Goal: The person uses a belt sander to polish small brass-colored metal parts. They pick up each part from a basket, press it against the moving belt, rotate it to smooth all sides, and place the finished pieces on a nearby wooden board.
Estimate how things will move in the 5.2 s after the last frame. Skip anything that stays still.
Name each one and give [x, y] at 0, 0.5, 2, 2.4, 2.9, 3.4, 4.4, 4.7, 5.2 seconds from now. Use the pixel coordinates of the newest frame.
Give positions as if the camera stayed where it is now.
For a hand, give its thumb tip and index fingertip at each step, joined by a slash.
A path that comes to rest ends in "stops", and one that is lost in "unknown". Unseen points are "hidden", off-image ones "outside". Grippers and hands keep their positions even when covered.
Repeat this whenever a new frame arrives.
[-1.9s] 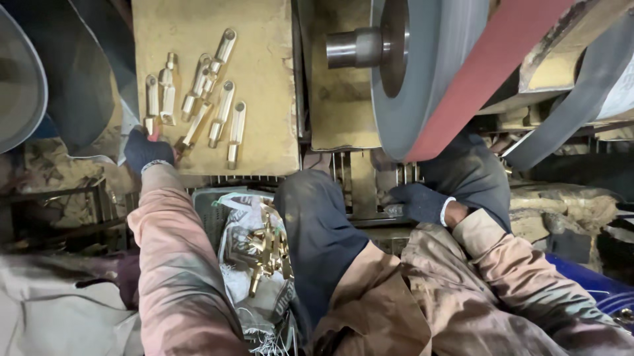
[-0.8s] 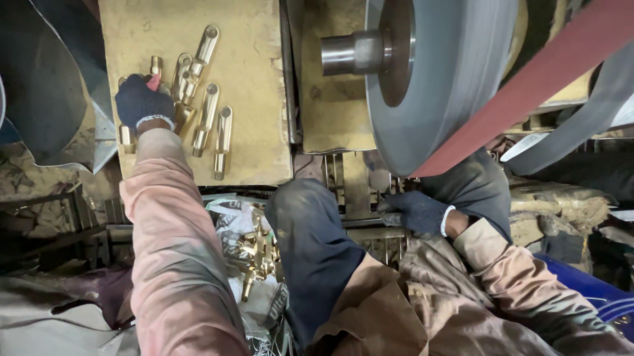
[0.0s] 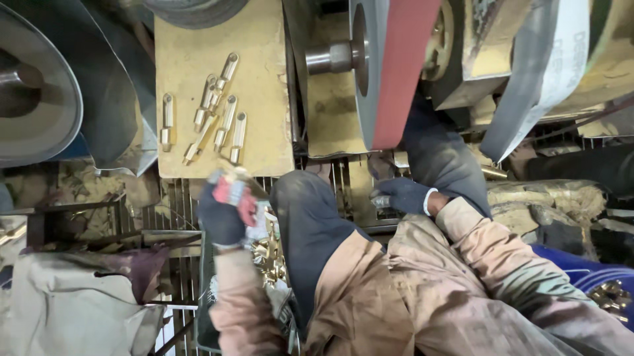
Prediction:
brass tap body: [239, 180] [408, 232] [374, 227] [385, 213] [373, 167] [370, 165] [372, 161] [379, 180] [374, 177]
left hand: [228, 183]/[224, 170] [403, 244]/[402, 233] [351, 211]/[351, 206] [355, 216]/[355, 205] [336, 178]/[339, 163] [328, 171]/[334, 159] [333, 163]/[339, 146] [338, 181]/[345, 168] [333, 172]/[343, 180]
right hand: [376, 202]/[374, 199] [395, 202]/[380, 217] [393, 255]/[381, 228] [406, 225]/[400, 200] [398, 170]/[390, 157] [394, 167]/[389, 156] [395, 160]/[390, 151] [407, 194]/[405, 170] [403, 193]/[399, 166]

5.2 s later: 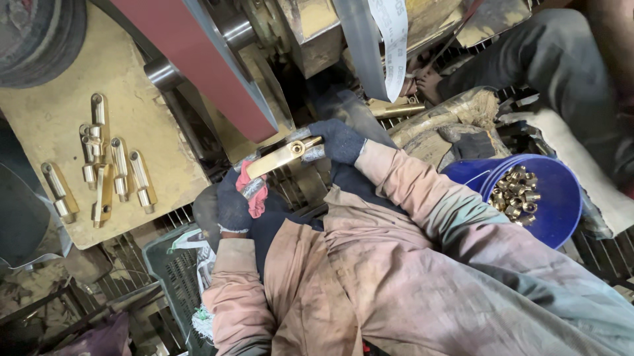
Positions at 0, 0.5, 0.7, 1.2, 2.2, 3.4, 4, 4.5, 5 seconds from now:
brass tap body: [282, 156] [276, 145] [274, 143] [276, 145] [291, 182] [278, 157] [276, 155] [273, 155] [282, 159]
left hand: [247, 167]/[260, 170] [238, 159]/[245, 141] [232, 148]/[246, 133] [234, 153]/[247, 137] [258, 166]/[270, 155] [276, 159]/[274, 143] [287, 165]/[271, 135] [296, 169]/[269, 129] [291, 167]/[277, 141]
right hand: [304, 161]/[290, 139] [290, 141]/[284, 129] [285, 135]/[281, 127] [290, 142]/[283, 130] [312, 207]/[296, 195] [272, 154]/[270, 160] [268, 159]/[270, 166] [260, 151]/[262, 162] [280, 166]/[276, 167]

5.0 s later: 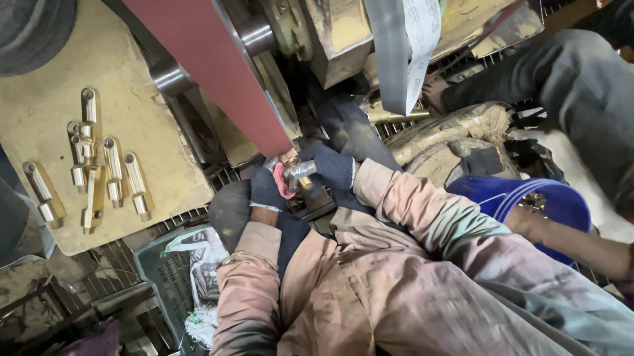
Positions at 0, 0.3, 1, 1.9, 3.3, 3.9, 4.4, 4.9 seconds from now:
brass tap body: [294, 165] [288, 162] [289, 163] [290, 163] [306, 196] [305, 190] [295, 167] [292, 165]
left hand: [301, 172]/[286, 143] [294, 160]/[288, 139] [293, 158]/[282, 134] [289, 157]/[285, 139] [276, 185]/[284, 167] [279, 178]/[281, 160] [265, 154]/[286, 146] [296, 163]/[287, 135]
right hand: [297, 176]/[293, 176] [277, 159]/[274, 169] [282, 158]/[275, 166] [284, 160]/[280, 171] [328, 228]/[304, 214] [325, 225]/[301, 211] [299, 177]/[289, 180] [297, 168]/[287, 171]

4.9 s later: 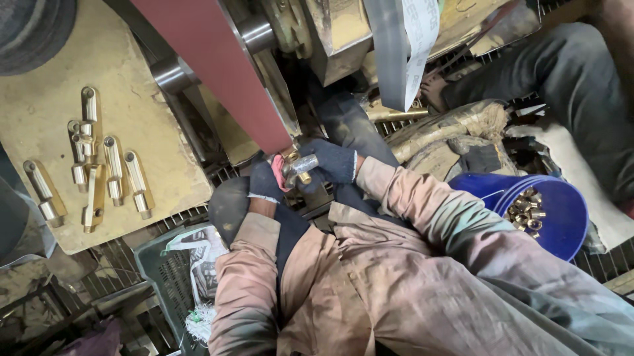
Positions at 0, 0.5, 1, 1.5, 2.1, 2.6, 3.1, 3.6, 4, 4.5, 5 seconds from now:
brass tap body: [293, 161] [290, 165] [288, 167] [309, 193] [311, 201] [303, 187] [290, 161] [296, 163] [293, 161] [289, 162] [298, 171]
left hand: [297, 160]/[288, 131] [304, 189]/[281, 137] [304, 185]/[285, 138] [277, 186]/[286, 181] [266, 192]/[283, 197] [275, 182]/[280, 168] [277, 144]/[289, 142] [280, 148]/[290, 141] [282, 149]/[286, 134] [308, 177]/[283, 132] [285, 175]/[283, 150]
right hand: [298, 164]/[289, 167] [288, 170]/[282, 175] [288, 159]/[283, 168] [329, 221]/[314, 214] [334, 228]/[315, 221] [327, 217]/[308, 210] [294, 162]/[285, 167] [288, 170]/[277, 175] [292, 163]/[282, 167] [291, 164]/[285, 170] [310, 192]/[300, 188]

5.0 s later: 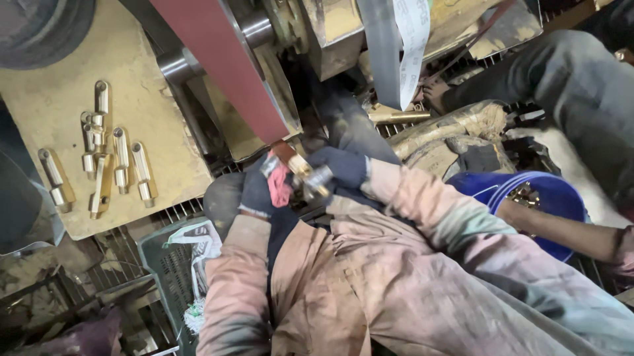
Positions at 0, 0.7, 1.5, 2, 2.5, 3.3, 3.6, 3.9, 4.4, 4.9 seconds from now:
brass tap body: [298, 166] [308, 183] [307, 184] [305, 183] [299, 162] [288, 153] [294, 153] [288, 152] [290, 152] [304, 169]
left hand: [286, 171]/[285, 147] [279, 187]/[281, 162] [281, 188]/[282, 160] [275, 180]/[281, 159] [289, 149]/[285, 162] [304, 174]/[279, 125] [308, 175]/[288, 132] [304, 170]/[280, 124] [303, 168]/[283, 127] [289, 173]/[290, 159]
right hand: [307, 184]/[298, 181] [331, 208]/[312, 195] [328, 206]/[312, 197] [326, 204]/[313, 198] [310, 176]/[301, 175] [287, 150]/[280, 151] [296, 152]/[290, 157] [287, 146]/[277, 153] [290, 143]/[279, 148] [320, 189]/[303, 181]

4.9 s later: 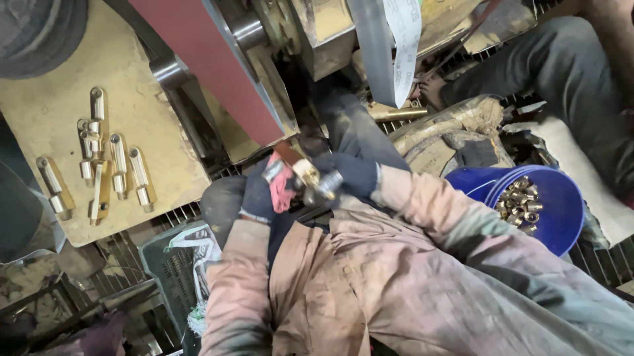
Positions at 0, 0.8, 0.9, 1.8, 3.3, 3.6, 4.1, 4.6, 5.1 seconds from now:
brass tap body: [302, 169] [309, 184] [310, 185] [296, 178] [291, 171] [293, 171] [290, 171] [288, 182] [287, 200]
left hand: [288, 173]/[288, 159] [280, 184]/[288, 171] [282, 182]/[291, 171] [288, 191]/[280, 156] [272, 161]/[275, 141] [272, 167]/[276, 148] [271, 164]/[272, 144] [265, 177]/[275, 173] [246, 219]/[251, 211]
right hand: [318, 188]/[301, 180] [323, 207]/[310, 200] [320, 207]/[308, 201] [307, 204]/[301, 184] [292, 190]/[289, 178] [295, 191]/[290, 173] [290, 190]/[284, 180] [303, 205]/[304, 186] [303, 204]/[291, 178]

